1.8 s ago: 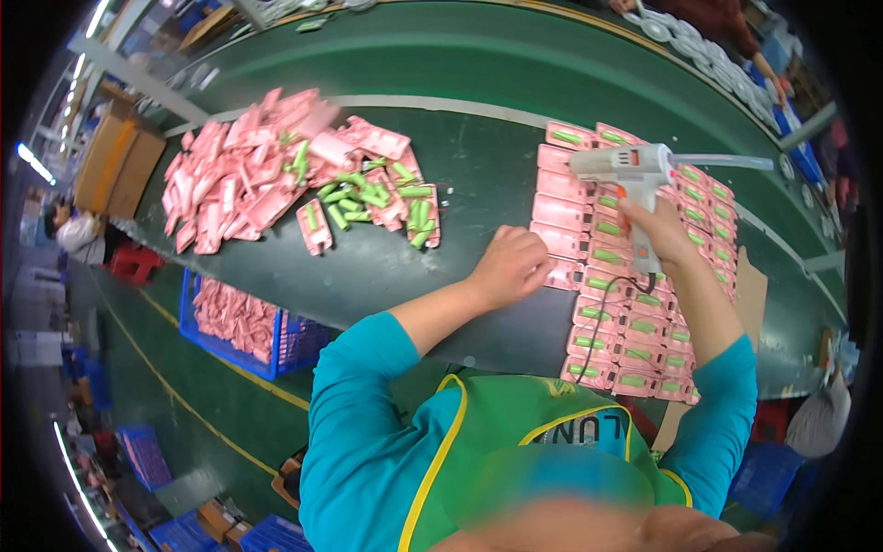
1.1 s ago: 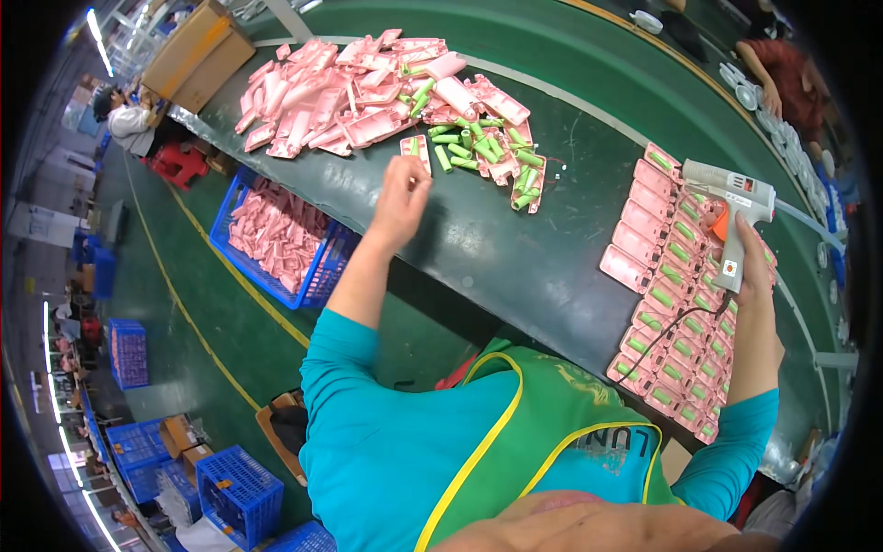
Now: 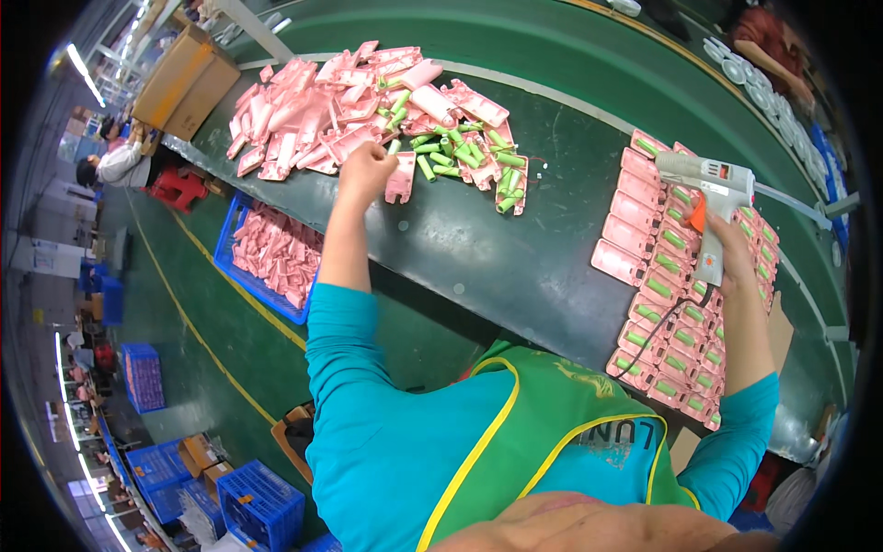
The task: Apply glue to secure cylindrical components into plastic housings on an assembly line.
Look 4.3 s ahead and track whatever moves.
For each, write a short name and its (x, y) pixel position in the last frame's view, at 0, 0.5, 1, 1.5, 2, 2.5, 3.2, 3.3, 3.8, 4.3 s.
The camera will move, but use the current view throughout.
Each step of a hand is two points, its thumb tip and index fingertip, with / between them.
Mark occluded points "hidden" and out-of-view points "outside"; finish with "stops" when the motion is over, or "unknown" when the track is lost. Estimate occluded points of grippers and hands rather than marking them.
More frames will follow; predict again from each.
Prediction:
white hot glue gun: (717, 188) (719, 190) (739, 201) (724, 206) (714, 201) (713, 200) (714, 190) (714, 190) (716, 198) (725, 193)
green cylindrical battery: (393, 146) (503, 165) (641, 166) stops
left hand: (398, 156)/(388, 160) (500, 164)/(505, 159) (627, 165)/(629, 154) (630, 164)/(630, 157) (636, 169)/(633, 162) (640, 169)/(635, 162) (641, 171)/(639, 163) (640, 170)/(639, 161) (640, 170)/(638, 163) (640, 165)/(636, 147)
right hand: (710, 212)/(696, 204) (712, 215)/(699, 204) (727, 216)/(714, 205) (715, 225)/(701, 221) (704, 221)/(690, 220) (703, 218)/(689, 218) (704, 210)/(691, 208) (702, 209)/(690, 208) (701, 221)/(692, 225) (715, 211)/(700, 206)

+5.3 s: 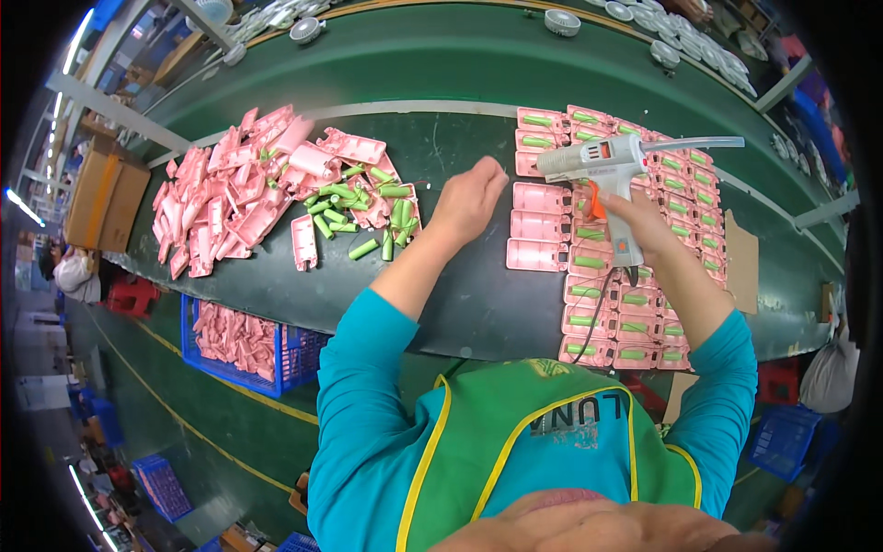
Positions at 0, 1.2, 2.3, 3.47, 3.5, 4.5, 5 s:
white hot glue gun: (607, 167) (632, 157) (630, 165) (625, 168) (625, 169) (649, 167) (620, 191)
green cylindrical battery: (363, 250) (363, 250) (533, 161) (536, 166) (536, 166) (537, 159) (536, 158)
left hand: (503, 179)/(495, 181) (350, 267)/(353, 284) (531, 166)/(526, 157) (537, 169)/(535, 163) (536, 170)/(534, 163) (533, 160)/(529, 155) (528, 234)/(524, 211)
right hand: (601, 194)/(591, 198) (632, 176)/(614, 176) (626, 195)/(612, 191) (618, 195)/(604, 195) (618, 195)/(605, 195) (646, 195)/(627, 186) (619, 227)/(603, 220)

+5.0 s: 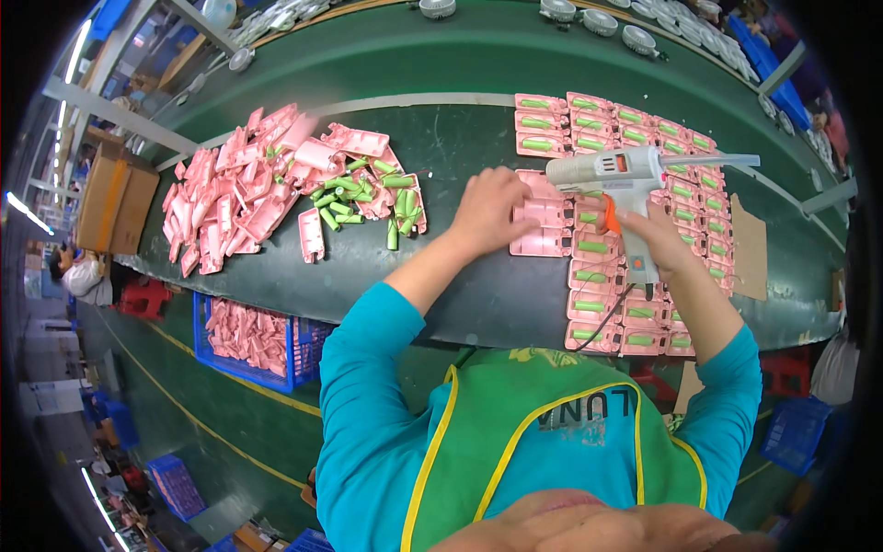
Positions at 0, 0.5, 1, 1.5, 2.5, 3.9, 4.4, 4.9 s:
white hot glue gun: (621, 175) (610, 170) (615, 172) (633, 171) (627, 177) (639, 173) (649, 172) (624, 175)
green cylindrical battery: hidden hidden hidden hidden hidden (456, 194) (537, 160) (541, 169)
pink plastic housing: (539, 185) (532, 168) (540, 170) stops
pink plastic housing: (545, 214) (545, 195) stops
pink plastic housing: (541, 243) (544, 224) (537, 223) stops
left hand: (531, 221)/(527, 199) (534, 214)/(527, 195) (510, 208)/(502, 206) (383, 184)/(382, 176) (438, 172)/(436, 166) (464, 206)/(463, 191) (532, 168)/(531, 155) (530, 170)/(528, 165)
right hand: (621, 211)/(605, 204) (605, 201)/(595, 199) (607, 204)/(606, 211) (632, 200)/(617, 196) (622, 203)/(607, 197) (639, 207)/(613, 190) (643, 203)/(625, 191) (619, 208)/(604, 205)

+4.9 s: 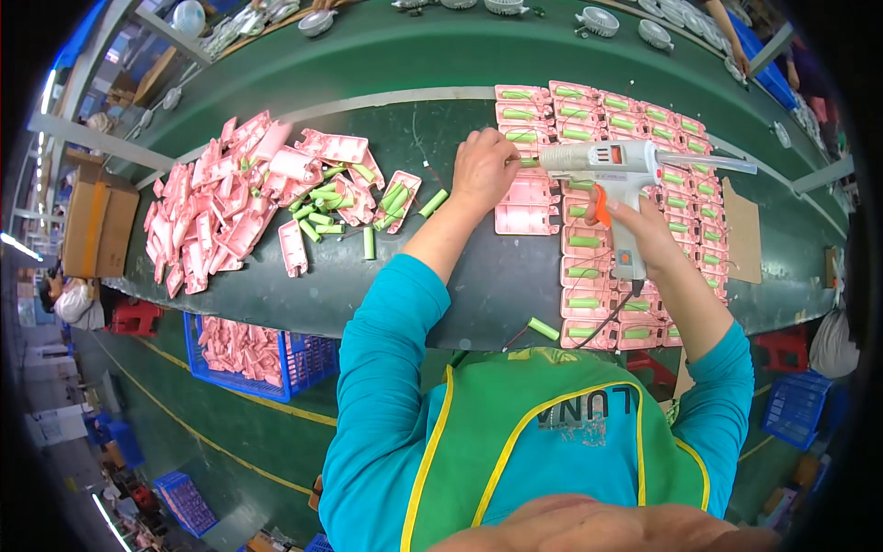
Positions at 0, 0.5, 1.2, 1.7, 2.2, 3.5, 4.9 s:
white hot glue gun: (615, 167) (617, 171) (597, 192) (609, 193) (627, 187) (615, 218) (626, 231)
green cylindrical battery: (544, 328) (544, 328) (506, 259) (478, 210) (521, 191) stops
green cylindrical battery: (433, 203) (433, 203) (433, 203) (433, 203) (433, 203) (442, 194) (526, 219)
left hand: (516, 164)/(513, 159) (516, 163)/(514, 162) (529, 332)/(546, 324) (487, 218)/(480, 201) (519, 198)/(517, 183) (444, 206)/(434, 195) (520, 226)/(515, 217)
right hand: (611, 202)/(595, 198) (608, 205)/(595, 202) (596, 227)/(581, 221) (603, 234)/(595, 230) (625, 223)/(607, 214) (615, 264)/(598, 244) (624, 272)/(607, 256)

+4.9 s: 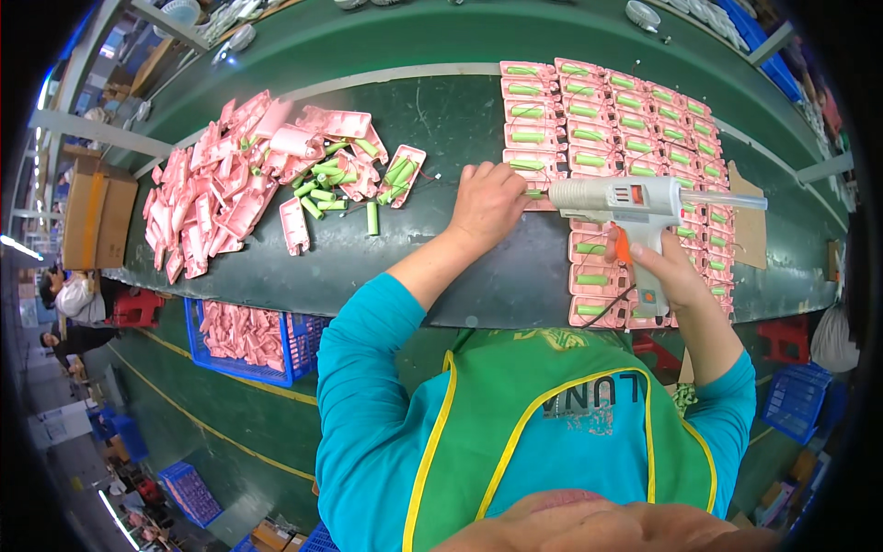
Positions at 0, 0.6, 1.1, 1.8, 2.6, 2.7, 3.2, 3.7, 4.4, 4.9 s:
white hot glue gun: (635, 206) (628, 210) (659, 196) (665, 194) (664, 190) (662, 190) (665, 190) (675, 196) (669, 200) (670, 206)
pink plastic housing: (402, 175) (402, 175) (391, 188) (382, 198) (446, 174) (489, 229) (537, 226) stops
pink plastic housing: (341, 123) (341, 123) (341, 123) (341, 123) (341, 123) (341, 123) (341, 123) (341, 123) (349, 103) (478, 277)
pink plastic housing: hidden hidden hidden hidden hidden hidden hidden hidden (351, 110) (407, 155)
left hand: (526, 201)/(521, 192) (524, 199)/(518, 193) (446, 178)/(434, 164) (397, 143)/(391, 136) (409, 192)/(413, 169) (444, 230)/(453, 216) (499, 229)/(511, 225) (399, 130)/(417, 119) (331, 114)/(331, 97) (477, 239)/(496, 228)
right hand: (633, 246)/(616, 231) (621, 251)/(613, 245) (661, 241)/(637, 218) (666, 238)/(642, 215) (663, 231)/(637, 209) (663, 231)/(636, 208) (662, 233)/(636, 206) (678, 238)/(652, 210) (674, 245)/(645, 214) (672, 252)/(641, 223)

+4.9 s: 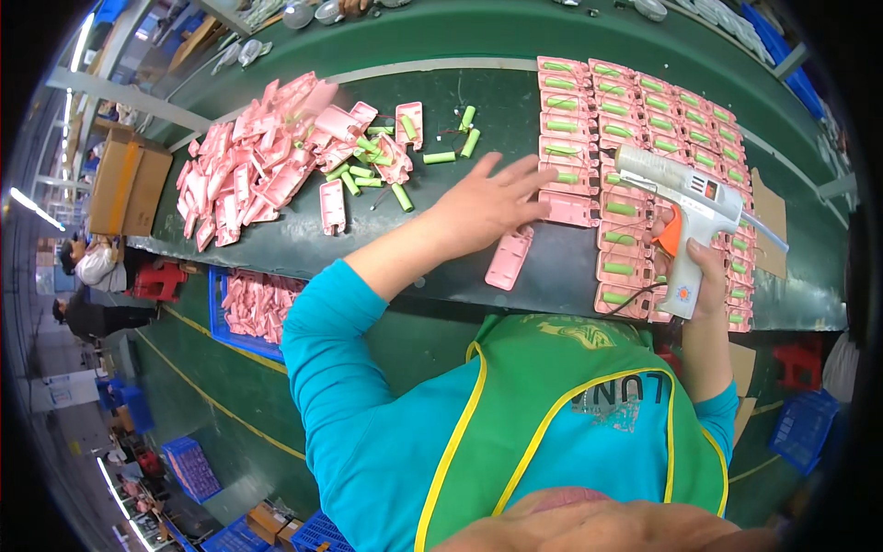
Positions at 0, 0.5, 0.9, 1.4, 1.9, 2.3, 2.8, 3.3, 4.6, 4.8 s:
white hot glue gun: (694, 197) (690, 199) (696, 206) (677, 215) (653, 224) (642, 224) (651, 232) (665, 223) stops
pink plastic housing: (509, 257) (517, 259) (487, 232) (528, 287) (568, 272) stops
pink plastic housing: (447, 138) (507, 198) (485, 195) (537, 255) (572, 241) (565, 239) stops
left hand: (511, 220)/(529, 210) (509, 263)/(504, 251) (476, 227)/(471, 215) (515, 272)/(515, 263) (560, 261)/(555, 244) (496, 213)/(490, 221) (502, 212)/(505, 216) (558, 258)/(575, 254) (467, 186)/(463, 177) (435, 160)/(434, 150)
right hand: (695, 241)/(667, 214) (694, 243)/(665, 215) (695, 252)/(668, 220) (677, 266)/(651, 228) (648, 274)/(633, 241) (637, 270)/(622, 244) (643, 273)/(639, 253) (639, 279)/(626, 231) (632, 275)/(631, 239) (652, 280)/(637, 244)

